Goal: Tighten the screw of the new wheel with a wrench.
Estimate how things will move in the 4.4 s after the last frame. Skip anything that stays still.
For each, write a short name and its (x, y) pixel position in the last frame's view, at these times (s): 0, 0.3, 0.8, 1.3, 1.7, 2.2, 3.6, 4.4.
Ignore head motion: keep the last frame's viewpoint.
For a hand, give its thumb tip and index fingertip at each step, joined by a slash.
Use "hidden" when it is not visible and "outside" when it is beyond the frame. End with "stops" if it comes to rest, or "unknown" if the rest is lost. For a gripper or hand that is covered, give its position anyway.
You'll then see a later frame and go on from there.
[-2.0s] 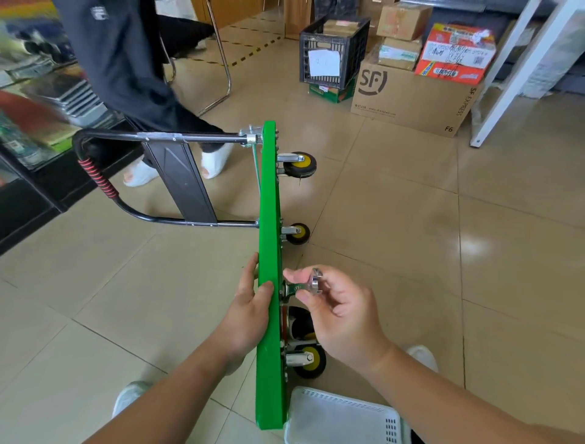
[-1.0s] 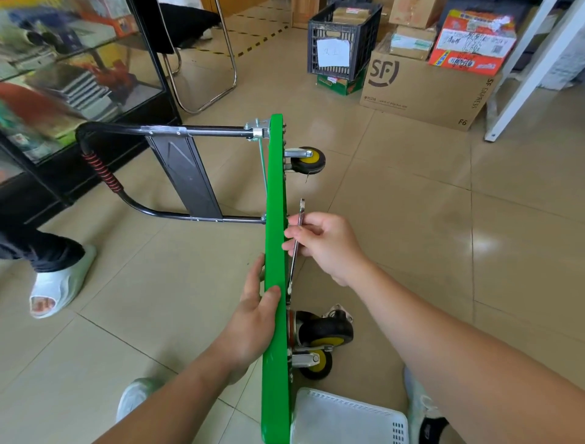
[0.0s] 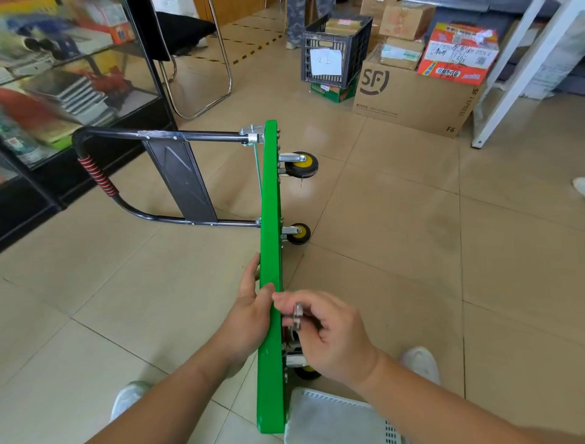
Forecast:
silver metal wrench: (296, 313) (293, 266) (290, 251) (308, 289) (298, 294) (287, 252) (290, 262) (306, 284)
right hand: (302, 307)/(285, 295) (286, 273)/(281, 265) (282, 237)/(282, 230) (306, 293)/(301, 282) (296, 296)/(286, 286) (283, 238)/(279, 228) (285, 261)/(279, 251) (304, 294)/(302, 273)

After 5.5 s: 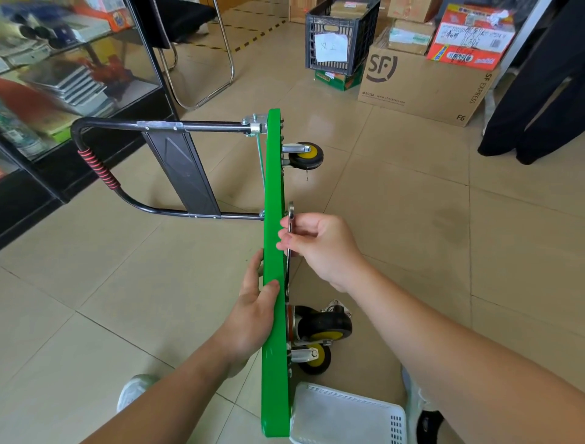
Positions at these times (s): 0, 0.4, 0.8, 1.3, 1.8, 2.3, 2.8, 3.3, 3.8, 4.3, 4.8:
silver metal wrench: (289, 248) (309, 287) (299, 312) (292, 248) (312, 266) (298, 302) (290, 251) (302, 252) (299, 311) (293, 279) (287, 247)
right hand: (284, 238)/(280, 222) (305, 295)/(300, 276) (303, 303)/(290, 293) (286, 241)/(283, 226) (310, 271)/(308, 255) (298, 298)/(287, 287) (286, 244)/(281, 232) (298, 251)/(296, 238) (302, 303)/(287, 294) (289, 284)/(280, 276) (280, 233)/(277, 226)

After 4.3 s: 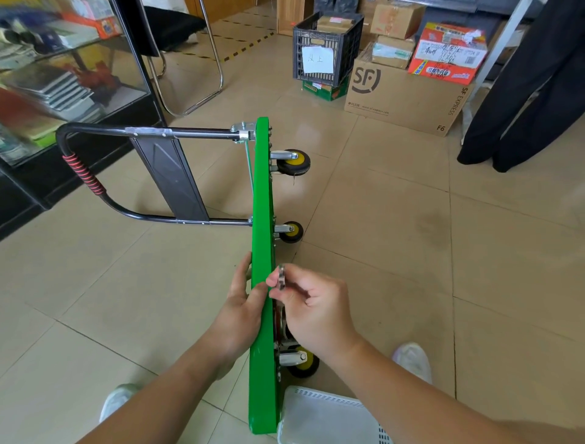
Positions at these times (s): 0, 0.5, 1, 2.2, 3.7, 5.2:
silver metal wrench: (281, 279) (275, 249) (295, 278) (279, 247) (279, 249) (270, 264)
right hand: (277, 284)/(268, 276) (268, 236)/(266, 228) (290, 284)/(284, 272) (274, 235)/(269, 232) (277, 237)/(272, 229) (267, 272)/(259, 263)

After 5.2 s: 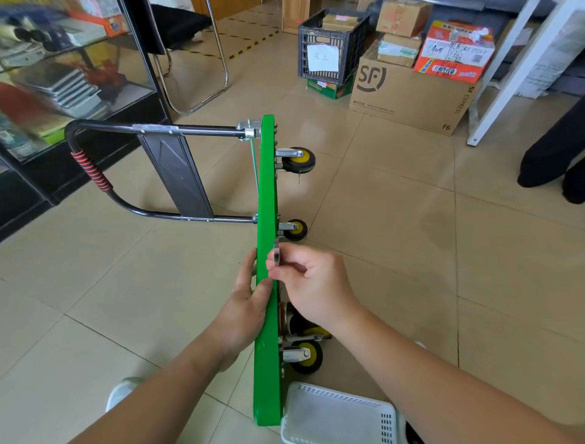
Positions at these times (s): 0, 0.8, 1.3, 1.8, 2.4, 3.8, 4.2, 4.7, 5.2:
silver metal wrench: (277, 260) (296, 250) (290, 290) (282, 250) (292, 234) (278, 243) (285, 237) (296, 296) (279, 280)
right hand: (274, 268)/(266, 259) (290, 254)/(285, 246) (288, 289)/(279, 277) (274, 255)/(267, 246) (286, 224)/(285, 212) (269, 237)/(266, 237) (277, 228)/(280, 222) (291, 298)/(284, 291) (275, 281)/(267, 282)

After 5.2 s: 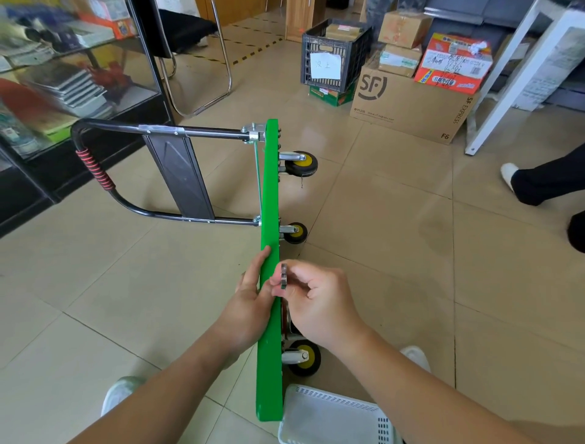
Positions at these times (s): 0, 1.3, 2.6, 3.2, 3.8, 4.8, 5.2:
silver metal wrench: (283, 277) (297, 287) (295, 235) (295, 275) (283, 242) (283, 273) (286, 242)
left hand: (280, 270)/(273, 241) (270, 274)/(271, 241) (272, 277)/(269, 245) (273, 274)/(269, 243) (271, 279)/(270, 246) (275, 272)/(270, 243) (271, 279)/(269, 246)
right hand: (279, 279)/(272, 279) (290, 292)/(280, 285) (287, 223)/(287, 214) (286, 278)/(283, 267) (273, 229)/(273, 222) (279, 276)/(273, 267) (277, 232)/(276, 225)

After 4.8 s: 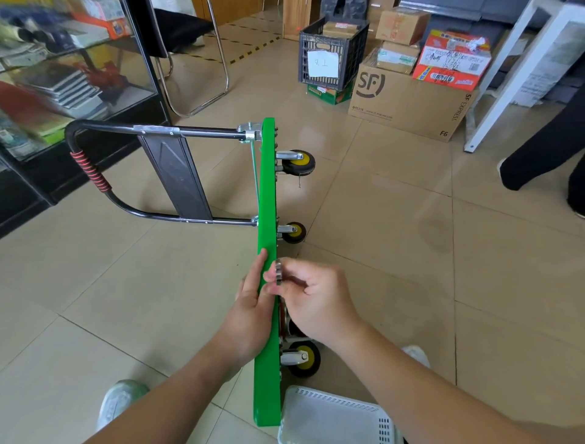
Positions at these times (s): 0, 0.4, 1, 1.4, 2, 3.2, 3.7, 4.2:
silver metal wrench: (279, 275) (282, 243) (298, 275) (294, 296) (277, 256) (296, 264) (296, 259) (301, 256)
right hand: (275, 278)/(268, 269) (273, 232)/(272, 226) (290, 282)/(286, 266) (289, 295)/(280, 286) (269, 261)/(263, 247) (288, 266)/(287, 260) (289, 257)/(289, 247) (296, 249)/(298, 240)

